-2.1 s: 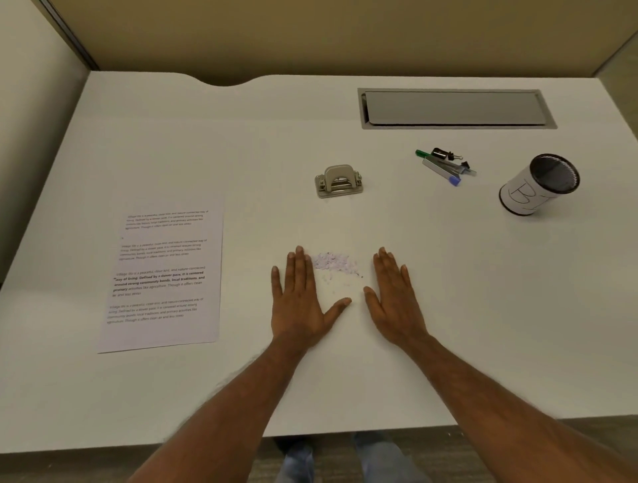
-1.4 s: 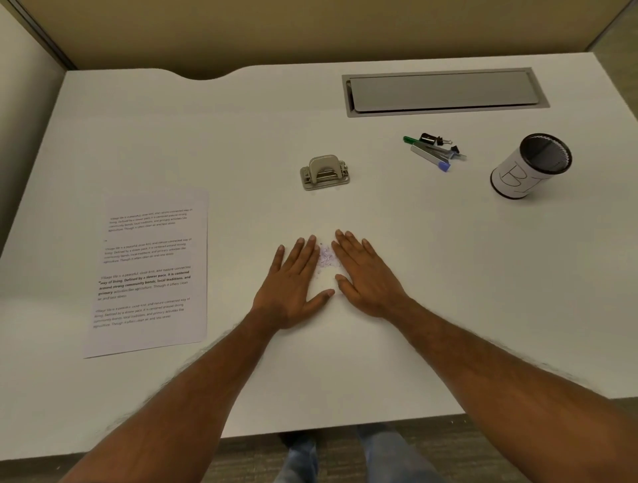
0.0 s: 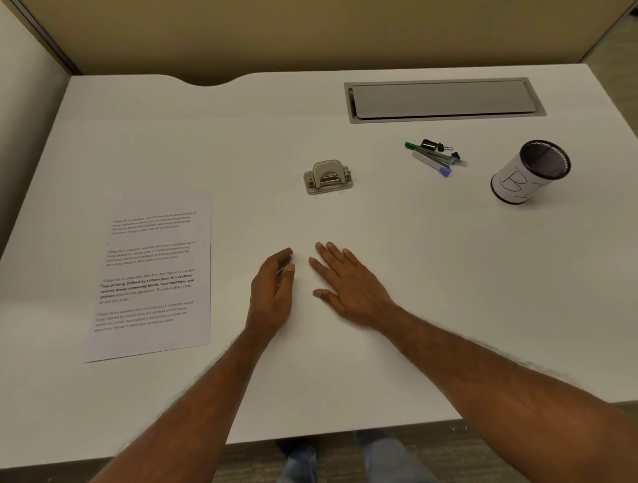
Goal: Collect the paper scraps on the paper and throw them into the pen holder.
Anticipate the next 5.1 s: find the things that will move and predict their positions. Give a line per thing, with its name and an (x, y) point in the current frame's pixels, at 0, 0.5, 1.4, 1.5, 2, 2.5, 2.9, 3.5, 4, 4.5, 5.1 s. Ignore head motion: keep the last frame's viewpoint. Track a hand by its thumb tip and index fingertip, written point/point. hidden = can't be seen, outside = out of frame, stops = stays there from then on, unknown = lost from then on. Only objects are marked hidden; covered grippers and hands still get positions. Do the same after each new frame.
small white paper scraps: hidden hidden (357, 266) (367, 266) (447, 226) (551, 156) (540, 164) (539, 169) hidden hidden (330, 281)
left hand: (286, 266)/(288, 251) (287, 264)/(290, 252) (316, 253)/(321, 243) (329, 251)/(333, 241) (409, 222)/(409, 217) (538, 150)/(539, 146) (537, 138)/(549, 142) (538, 134)/(549, 138) (545, 136)/(557, 116) (455, 184)/(456, 170) (304, 264)/(315, 247)
right hand: (316, 288)/(313, 255) (341, 296)/(328, 284) (359, 264)/(357, 256) (371, 263)/(368, 256) (455, 227)/(454, 218) (559, 151)/(557, 145) (563, 150)/(553, 143) (570, 152)/(555, 145) (581, 144)/(562, 133) (517, 188)/(498, 181) (364, 275)/(352, 259)

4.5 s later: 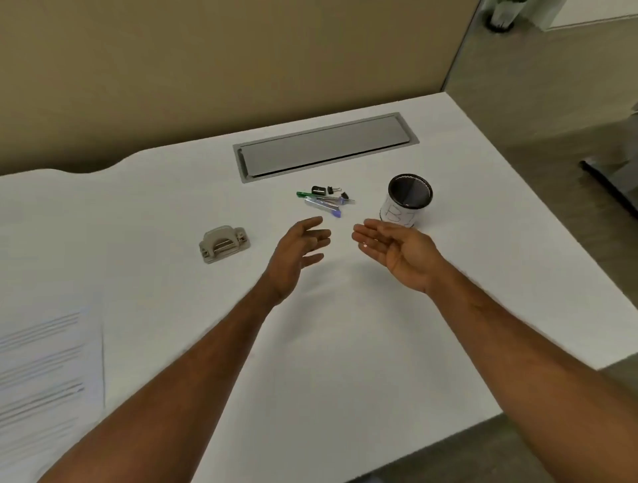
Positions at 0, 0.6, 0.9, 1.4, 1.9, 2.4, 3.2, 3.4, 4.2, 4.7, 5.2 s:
small white paper scraps: hidden (232, 354) (232, 354) (232, 354) (232, 354) (232, 354) (236, 356) (236, 356) (255, 336) (268, 333) (272, 333)
left hand: (317, 240)/(322, 223) (186, 352)/(200, 328) (182, 369)/(190, 344) (192, 375)/(201, 343) (204, 383)/(196, 341) (199, 388)/(194, 346) (192, 383)/(192, 349) (195, 378)/(200, 350) (221, 366)/(218, 343) (260, 375)/(230, 338) (253, 352)/(238, 331)
right hand: (377, 230)/(362, 226) (261, 342)/(246, 328) (244, 347)/(239, 334) (253, 343)/(243, 335) (231, 375)/(238, 327) (236, 383)/(269, 331) (247, 376)/(224, 359) (257, 376)/(237, 364) (254, 337)/(250, 329) (270, 335)/(266, 328) (272, 337)/(268, 329)

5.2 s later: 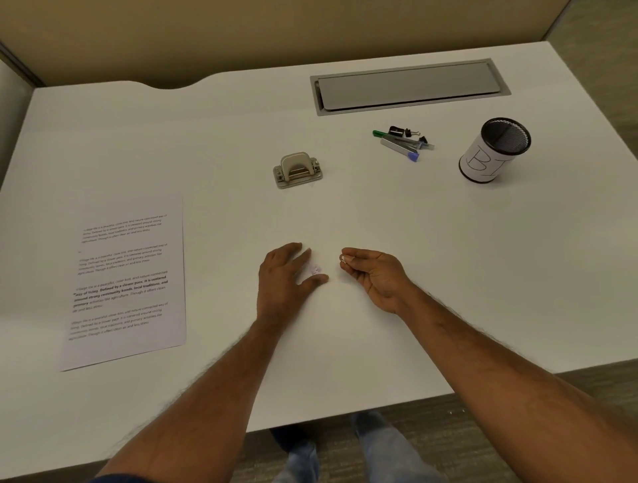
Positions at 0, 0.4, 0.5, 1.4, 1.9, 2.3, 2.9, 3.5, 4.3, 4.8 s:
small white paper scraps: (343, 259) (343, 260) (343, 260) (413, 204) (520, 117) (505, 145) stops
left hand: (324, 273)/(308, 253) (315, 268)/(312, 269) (315, 268)/(311, 271) (403, 195)/(407, 192) (518, 114)/(511, 117) (494, 118)/(503, 123) (494, 111)/(513, 113) (494, 107)/(517, 98) (493, 95)/(479, 115) (326, 183)/(332, 198)
right hand: (345, 261)/(342, 252) (345, 262)/(344, 254) (346, 262)/(344, 253) (419, 209)/(416, 200) (527, 117)/(524, 111) (534, 118)/(515, 117) (528, 120)/(516, 114) (535, 117)/(529, 109) (525, 122)/(522, 116) (385, 229)/(376, 217)

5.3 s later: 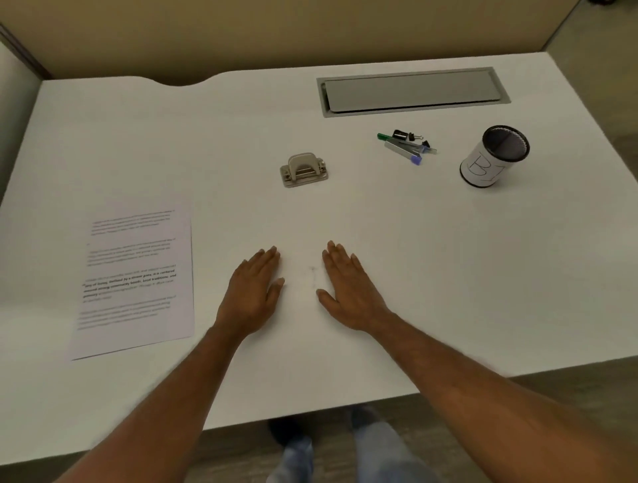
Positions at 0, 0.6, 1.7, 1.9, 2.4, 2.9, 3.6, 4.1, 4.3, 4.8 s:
small white paper scraps: (313, 272) (313, 272) (307, 276) (308, 278) (307, 275) (314, 266) (422, 202) (504, 153) (499, 157) (496, 158)
left hand: (280, 279)/(275, 253) (281, 286)/(277, 258) (304, 280)/(300, 270) (303, 276)/(302, 272) (299, 271)/(300, 275) (307, 261)/(313, 271) (407, 204)/(414, 210) (521, 126)/(514, 139) (501, 135)/(498, 141) (506, 127)/(511, 131)
right hand: (321, 288)/(328, 250) (313, 295)/(322, 258) (310, 286)/(309, 267) (309, 278)/(307, 269) (310, 271)/(308, 272) (320, 262)/(318, 269) (420, 209)/(411, 211) (534, 129)/(525, 134) (530, 131)/(516, 135) (538, 129)/(517, 131)

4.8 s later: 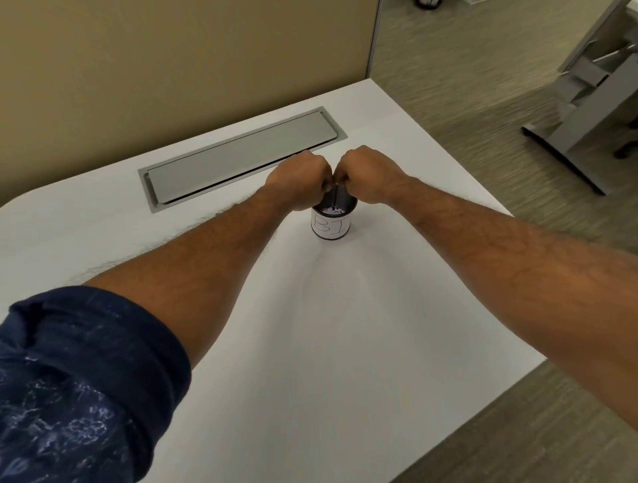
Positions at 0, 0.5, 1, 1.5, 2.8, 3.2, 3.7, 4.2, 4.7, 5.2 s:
small white paper scraps: (334, 211) (334, 211) (334, 211) hidden hidden (169, 413) hidden hidden hidden (332, 211)
left hand: (322, 185)/(331, 184) (316, 190)/(335, 192) (303, 186)/(299, 190) (206, 290)/(216, 287) (146, 439)/(141, 429) (142, 430)/(145, 430) (141, 425)/(148, 428) (139, 363)/(152, 369) (264, 225)/(276, 236) (326, 177)/(327, 184)
right hand: (350, 180)/(335, 184) (359, 185)/(332, 189) (350, 186)/(341, 181) (314, 226)/(285, 245) (151, 433)/(154, 420) (153, 421)/(155, 420) (167, 403)/(165, 411) (178, 356)/(181, 364) (284, 231)/(278, 238) (345, 181)/(341, 185)

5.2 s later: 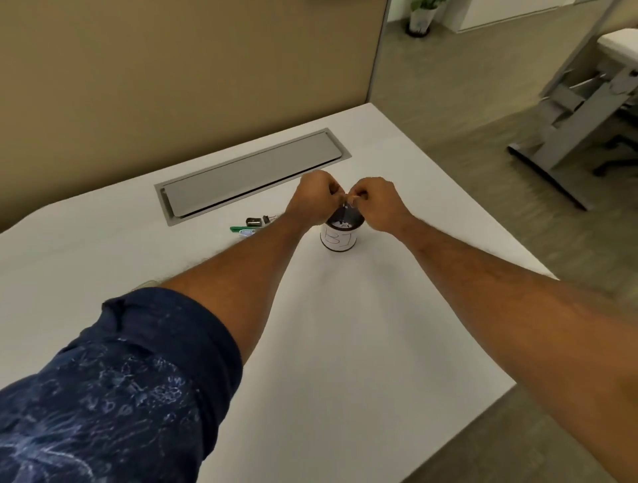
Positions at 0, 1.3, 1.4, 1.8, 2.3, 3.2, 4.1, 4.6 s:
left hand: (338, 194)/(339, 200) (296, 219)/(301, 209) (271, 243)/(278, 234) (176, 371)/(180, 357) (131, 447)/(134, 443) (165, 420)/(164, 418) (217, 308)/(204, 330) (322, 208)/(322, 214)
right hand: (356, 198)/(352, 201) (340, 218)/(329, 210) (329, 231)/(316, 228) (249, 318)/(239, 323) (189, 421)/(191, 414) (177, 420)/(185, 425) (264, 291)/(273, 301) (350, 212)/(351, 214)

